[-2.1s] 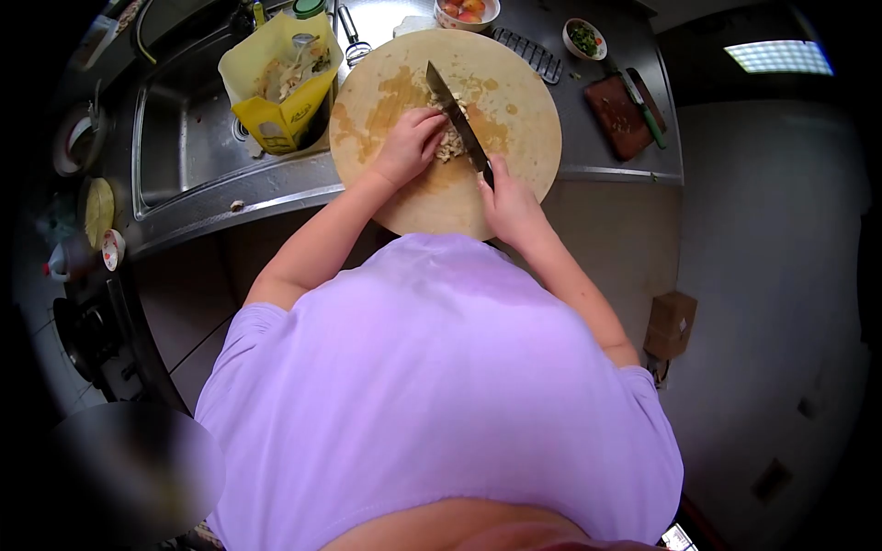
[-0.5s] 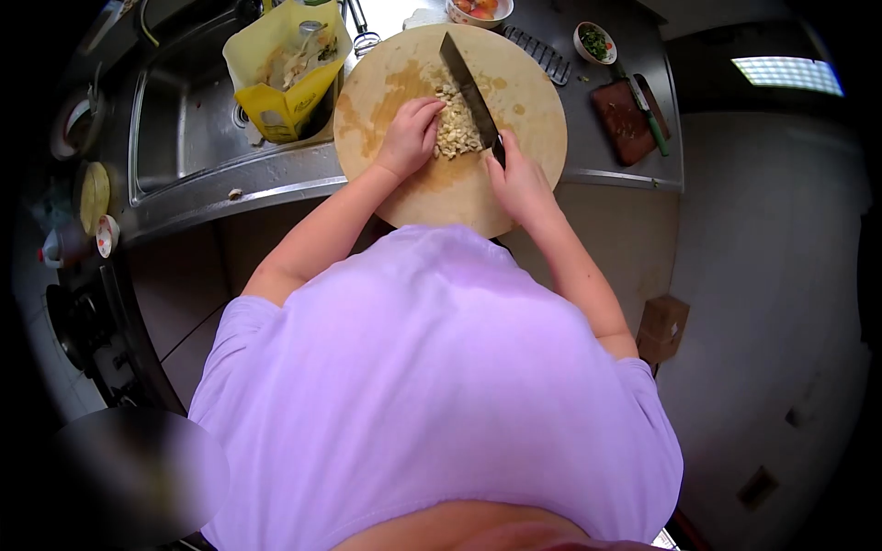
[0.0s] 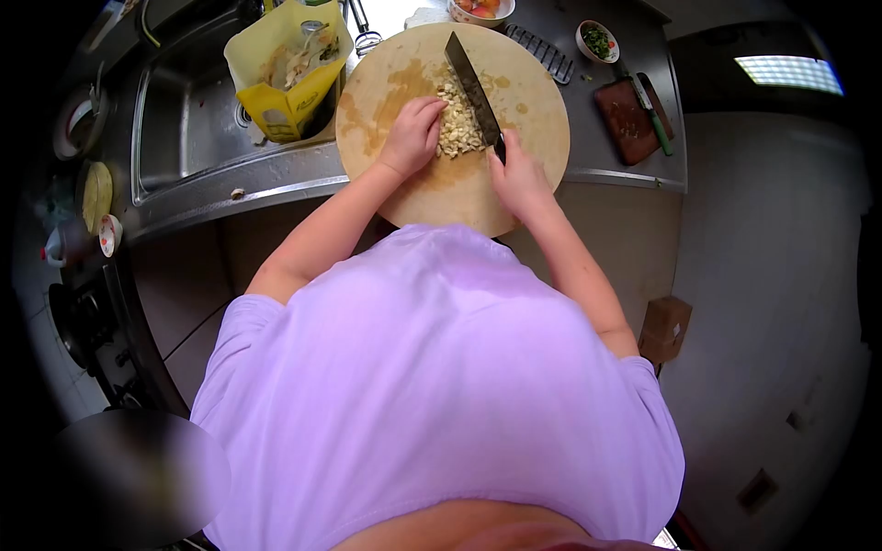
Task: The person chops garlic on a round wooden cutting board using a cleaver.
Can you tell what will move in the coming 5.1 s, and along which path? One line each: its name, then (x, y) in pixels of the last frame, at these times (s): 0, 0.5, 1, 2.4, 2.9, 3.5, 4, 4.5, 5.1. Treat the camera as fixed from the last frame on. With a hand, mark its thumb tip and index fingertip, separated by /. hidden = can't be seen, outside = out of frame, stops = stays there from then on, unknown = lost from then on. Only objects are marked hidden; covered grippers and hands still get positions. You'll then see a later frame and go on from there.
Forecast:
black-handled cleaver: (474, 92) (480, 90) (479, 93) (477, 90) (473, 97) (468, 100) stops

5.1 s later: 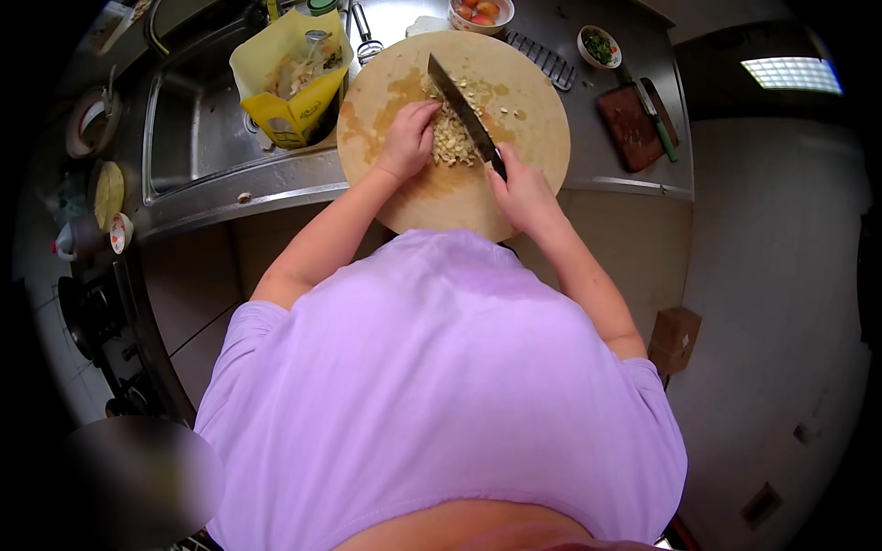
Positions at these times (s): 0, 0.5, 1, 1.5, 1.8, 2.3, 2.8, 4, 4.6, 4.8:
black-handled cleaver: (463, 112) (472, 108) (460, 113) (474, 111) (460, 120) (458, 120) (459, 117) (461, 118) (463, 116) (485, 104)

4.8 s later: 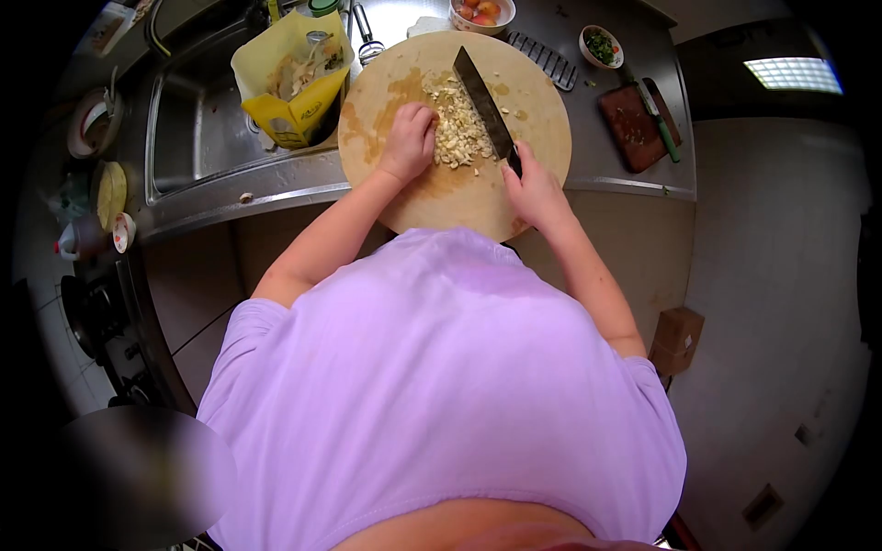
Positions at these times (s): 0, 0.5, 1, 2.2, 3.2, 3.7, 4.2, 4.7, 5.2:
black-handled cleaver: (485, 105) (494, 99) (485, 103) (476, 111) (456, 118) (449, 119) (456, 120) (460, 112) (445, 121)
left hand: (430, 125)/(433, 118) (431, 127)/(434, 119) (431, 128)/(433, 119) (431, 127)/(434, 116) (425, 124)/(429, 115) (416, 137)/(420, 128) stops
right hand: (506, 169)/(515, 145) (511, 167)/(520, 143) (506, 165)/(516, 141) (499, 172)/(507, 145) (484, 186)/(490, 157) (481, 184)/(487, 156) (487, 180)/(493, 153) (488, 180)/(494, 152) (479, 187)/(484, 157)

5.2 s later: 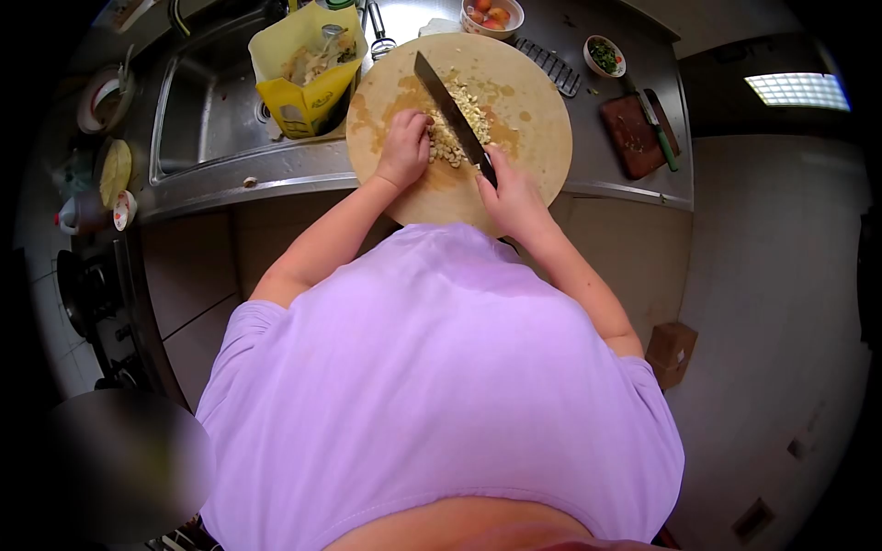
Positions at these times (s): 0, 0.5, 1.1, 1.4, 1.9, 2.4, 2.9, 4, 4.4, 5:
black-handled cleaver: (452, 114) (455, 119) (448, 115) (442, 117) (437, 125) (444, 120) (434, 119) (440, 118) (434, 126) (449, 125)
left hand: (425, 132)/(429, 122) (429, 136)/(430, 128) (423, 134)/(426, 126) (419, 134)/(422, 129) (424, 155)/(423, 143) (417, 136)/(416, 129) (404, 133)/(409, 124) stops

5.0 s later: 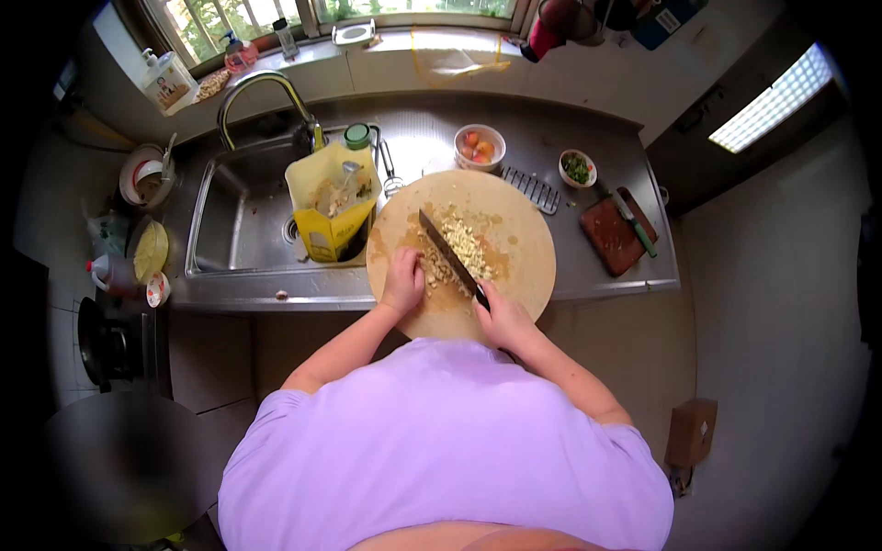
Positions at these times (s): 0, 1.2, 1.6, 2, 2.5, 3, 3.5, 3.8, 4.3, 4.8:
black-handled cleaver: (449, 255) (459, 249) (447, 248) (442, 254) (429, 266) (447, 252) (458, 246) (450, 252) (471, 233) (444, 251)
right hand: (477, 308)/(482, 282) (485, 299)/(489, 274) (478, 300)/(479, 275) (473, 304)/(475, 278) (465, 311)/(464, 286) (477, 301)/(479, 279) (486, 295)/(490, 273) (479, 300)/(482, 278) (492, 288)/(496, 269) (472, 301)/(476, 281)

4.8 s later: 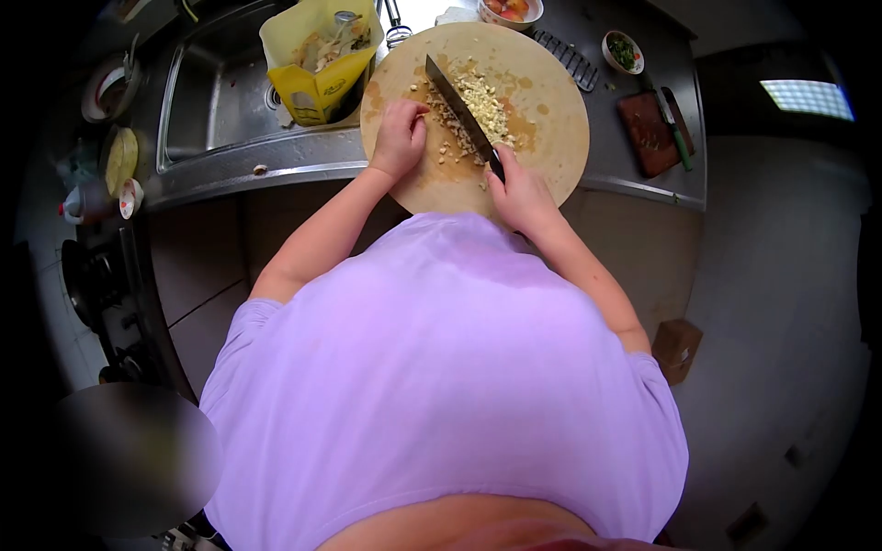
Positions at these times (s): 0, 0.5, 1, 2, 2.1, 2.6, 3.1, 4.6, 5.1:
black-handled cleaver: (460, 112) (460, 101) (469, 100) (509, 89) (521, 94) (483, 111) (471, 104) (470, 108) (471, 99)
left hand: (417, 119)/(421, 111) (420, 120)/(424, 113) (419, 121)/(423, 114) (476, 181)/(499, 172) (465, 155)/(484, 148) (422, 113)/(429, 99) (424, 118)/(432, 103) (423, 117)/(427, 105) (420, 107)/(427, 84)
right hand: (492, 176)/(498, 152) (493, 168)/(501, 142) (498, 167)/(505, 140) (528, 163)/(535, 141) (536, 163)/(545, 138) (507, 173)/(515, 145) (501, 176)/(507, 149) (498, 169)/(505, 143) (499, 168)/(507, 140)

